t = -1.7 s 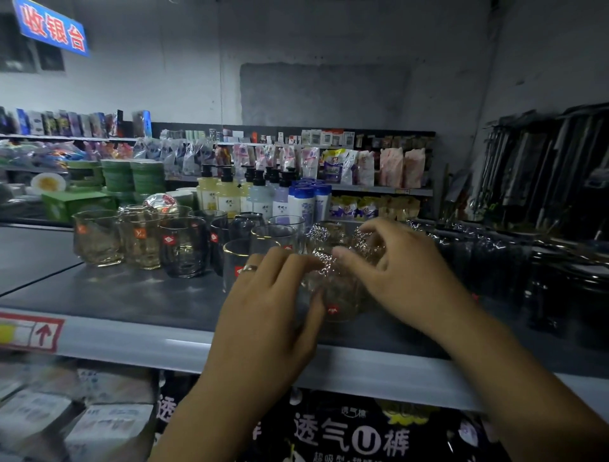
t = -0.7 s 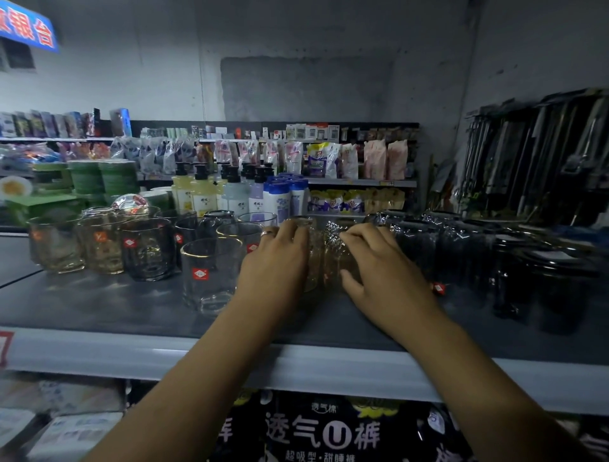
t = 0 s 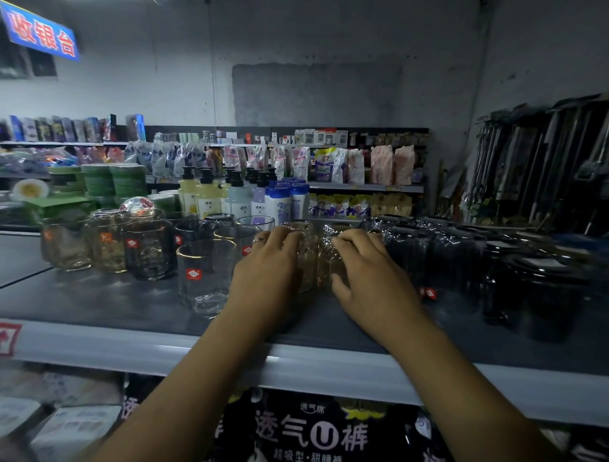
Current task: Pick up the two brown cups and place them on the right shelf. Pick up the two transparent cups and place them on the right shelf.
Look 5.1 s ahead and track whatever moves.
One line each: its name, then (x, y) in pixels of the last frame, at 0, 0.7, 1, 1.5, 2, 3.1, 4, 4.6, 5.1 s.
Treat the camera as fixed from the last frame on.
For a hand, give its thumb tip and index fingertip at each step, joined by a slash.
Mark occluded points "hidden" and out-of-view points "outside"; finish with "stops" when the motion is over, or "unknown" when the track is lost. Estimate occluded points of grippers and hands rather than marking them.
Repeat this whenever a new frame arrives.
clear gold-rimmed glass cup: (254, 229) (254, 229) (254, 229) (254, 229) (254, 223) (220, 162) (229, 198) (238, 231) (237, 232)
left hand: (298, 269)/(297, 233) (300, 270)/(298, 233) (278, 229)/(277, 204) (223, 204)/(227, 201) (245, 200)/(256, 194) (213, 173)/(217, 141) (225, 195)/(235, 179) (236, 209)/(244, 211) (262, 243)/(234, 231)
right hand: (333, 275)/(333, 241) (333, 272)/(332, 241) (308, 255)/(311, 234) (270, 226)/(257, 204) (251, 225)/(259, 205) (240, 153)/(242, 157) (225, 192)/(250, 186) (234, 236)/(256, 224) (275, 209)/(265, 207)

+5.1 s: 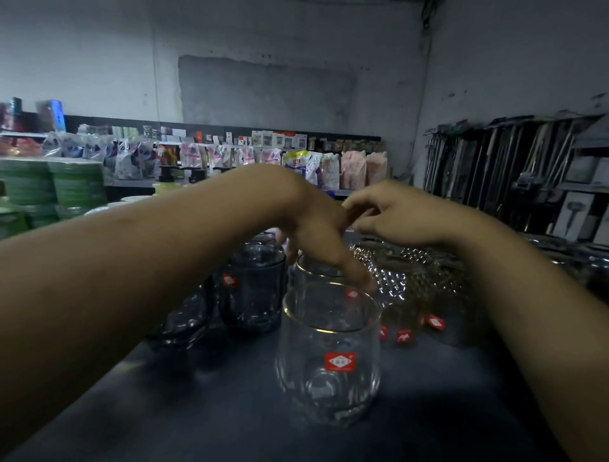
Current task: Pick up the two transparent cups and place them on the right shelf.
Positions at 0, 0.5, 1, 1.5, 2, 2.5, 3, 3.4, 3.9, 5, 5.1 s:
clear gold-rimmed glass cup: (327, 289) (317, 200) (345, 210) (338, 270) (319, 270) (323, 290) stops
clear gold-rimmed glass cup: (329, 351) (329, 351) (329, 351) (329, 354) (330, 362) (343, 350) (388, 325) (377, 356) (348, 350) (341, 352) (341, 353)
left hand: (374, 282)/(320, 264) (316, 162)/(293, 185) (306, 207)/(293, 200) (327, 297)/(318, 290) (351, 393)/(338, 343) (339, 344)/(314, 369) (399, 391)/(428, 388) (302, 339)/(298, 300) (343, 293)/(324, 271) (361, 383)/(328, 283) (360, 382)/(327, 285)
right hand: (354, 226)/(335, 224) (346, 152)/(333, 176) (335, 198)/(329, 174) (313, 279)/(309, 233) (310, 294)/(306, 255) (345, 253)/(354, 234) (422, 329)/(405, 261) (373, 427)/(360, 289) (389, 285)/(361, 271) (365, 328)/(358, 312) (368, 329)/(358, 311)

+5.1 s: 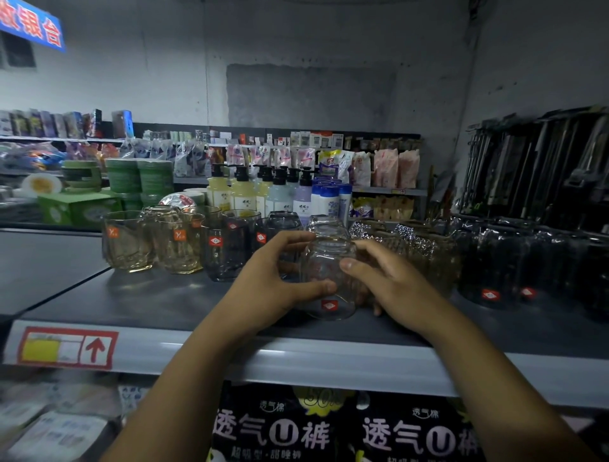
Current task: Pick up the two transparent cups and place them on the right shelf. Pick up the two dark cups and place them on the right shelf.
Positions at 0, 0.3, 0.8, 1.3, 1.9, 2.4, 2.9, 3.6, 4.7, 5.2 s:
clear gold-rimmed glass cup: (328, 281) (331, 280) (324, 280) (324, 280) (324, 280) (324, 280) (324, 280) (327, 277) (310, 279) (310, 279)
dark smoky glass cup: hidden hidden (274, 253) (270, 197) (278, 206) (273, 252) (275, 250) stops
dark smoky glass cup: (241, 229) (241, 229) (241, 229) (241, 229) (241, 229) (241, 229) (241, 229) hidden (239, 224) (214, 179)
left hand: (332, 288)/(318, 234) (293, 229)/(300, 227) (275, 237)/(278, 237) (258, 180)/(258, 191) (236, 206)/(236, 211) (241, 224)/(242, 223) (230, 199)/(231, 194) (293, 233)/(298, 218) (254, 219)/(255, 212) (215, 154)/(224, 163)
right hand: (340, 258)/(338, 252) (343, 251)/(345, 234) (276, 236)/(285, 221) (255, 203)/(284, 188) (264, 214)/(267, 174) (260, 262)/(261, 217) (264, 253)/(274, 217) (298, 260)/(320, 239) (262, 207)/(266, 204) (223, 161)/(246, 183)

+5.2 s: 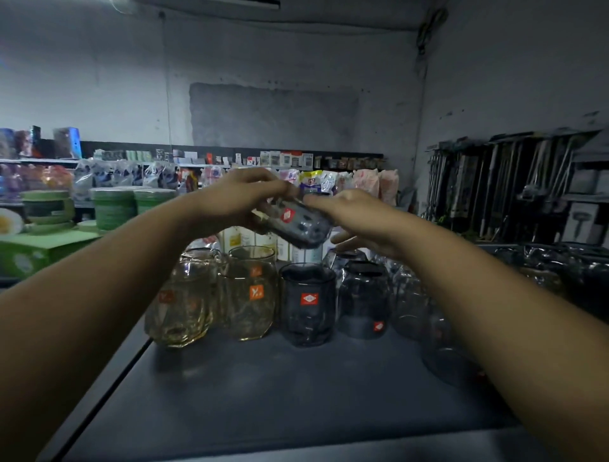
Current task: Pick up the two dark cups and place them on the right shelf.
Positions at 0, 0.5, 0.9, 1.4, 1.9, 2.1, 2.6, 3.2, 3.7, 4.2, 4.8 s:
dark smoky glass cup: (297, 221) (315, 218) (306, 253) (305, 282) (308, 283) (308, 281) (305, 273) (301, 263) stops
dark smoky glass cup: (307, 305) (307, 305) (307, 305) (307, 305) (307, 305) (307, 305) (309, 305) (309, 248) (318, 281) (307, 296) (306, 300)
left hand: (289, 190)/(290, 198) (284, 228)/(280, 232) (277, 251)/(270, 259) (275, 251)/(268, 259) (284, 249)/(283, 249) (288, 254)/(285, 254) (334, 279)/(323, 273) (301, 227)/(297, 224) (258, 278)/(251, 251) (238, 297)/(237, 280) (246, 267)/(242, 262)
right hand: (301, 199)/(315, 221) (302, 222)/(311, 192) (291, 263)/(291, 231) (286, 282)/(290, 257) (293, 268)/(293, 251) (295, 267)/(291, 249) (320, 249)/(320, 245) (332, 228)/(330, 225) (295, 303)/(305, 233) (293, 320)/(294, 252) (277, 300)/(284, 256)

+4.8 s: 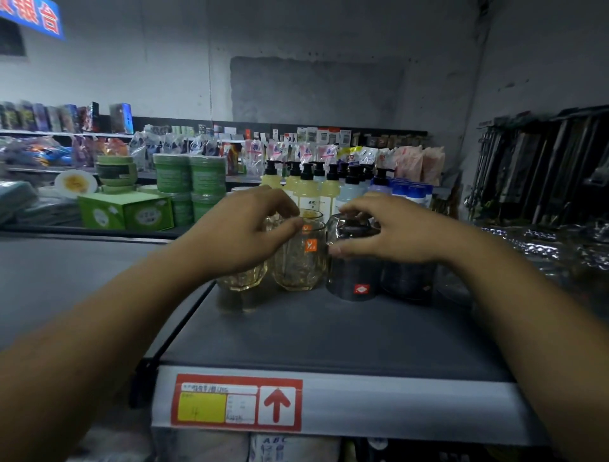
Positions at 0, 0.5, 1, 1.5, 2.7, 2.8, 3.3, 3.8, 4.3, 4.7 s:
amber faceted glass cup: (301, 225) (298, 225) (295, 190) (297, 175) (303, 241) (303, 241) (300, 238) (308, 244) (319, 254) (333, 265)
amber faceted glass cup: (299, 255) (299, 255) (299, 255) (299, 255) (299, 255) (299, 255) (299, 255) (300, 259) (305, 250) (304, 204)
amber faceted glass cup: hidden (253, 218) (253, 218) (253, 218) (248, 234) (248, 234) (248, 230) hidden hidden hidden
left hand: (303, 220)/(297, 218) (321, 220)/(311, 210) (288, 167)/(287, 168) (258, 176)/(262, 183) (254, 209)/(258, 220) (255, 209)/(257, 221) (251, 203)/(256, 214) (319, 245)/(311, 238) (303, 238)/(301, 244) (278, 208)/(284, 215)
right hand: (330, 252)/(335, 216) (334, 206)/(328, 206) (309, 164)/(317, 177) (285, 167)/(307, 157) (283, 211)/(295, 221) (282, 211)/(293, 221) (289, 203)/(298, 213) (334, 248)/(337, 235) (343, 247)/(341, 227) (332, 216)/(328, 178)

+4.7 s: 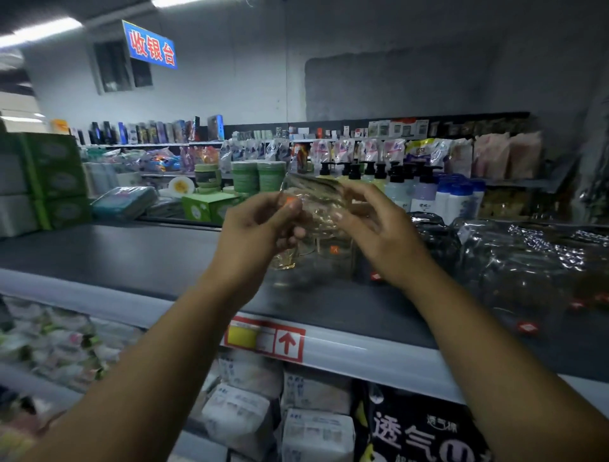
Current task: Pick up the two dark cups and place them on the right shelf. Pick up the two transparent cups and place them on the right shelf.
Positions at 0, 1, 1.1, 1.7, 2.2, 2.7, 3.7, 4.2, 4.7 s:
dark smoky glass cup: (371, 221) (371, 221) (371, 221) (371, 221) (371, 221) (371, 221) (371, 221) (371, 221) (384, 222)
dark smoky glass cup: (373, 267) (373, 267) (373, 267) (373, 267) (373, 267) (373, 267) (373, 267) (373, 267) (375, 253)
amber faceted glass cup: (335, 250) hidden hidden hidden hidden hidden (321, 215) (320, 213) hidden
amber faceted glass cup: (315, 204) (315, 243) (316, 244) (290, 250) (290, 250) (290, 250) (325, 249) (328, 255) (328, 255)
amber faceted glass cup: (284, 252) (280, 239) (278, 239) (258, 220) (260, 213) (270, 243) (280, 245) (274, 233) (274, 233)
amber faceted glass cup: hidden hidden hidden hidden (262, 241) (272, 233) (288, 219) (287, 217) hidden
left hand: (295, 206)/(300, 211) (279, 238)/(272, 233) (278, 238)/(271, 230) (237, 208)/(240, 219) (239, 230)/(251, 236) (250, 212)/(252, 211) (288, 210)/(297, 208) (292, 199)/(297, 198) (377, 214)/(379, 211)
right hand: (330, 213)/(337, 183) (303, 248)/(315, 210) (307, 250)/(318, 212) (264, 214)/(279, 197) (244, 211)/(281, 187) (256, 242)/(273, 209) (326, 211)/(335, 221) (342, 190)/(340, 187) (436, 215)/(426, 204)

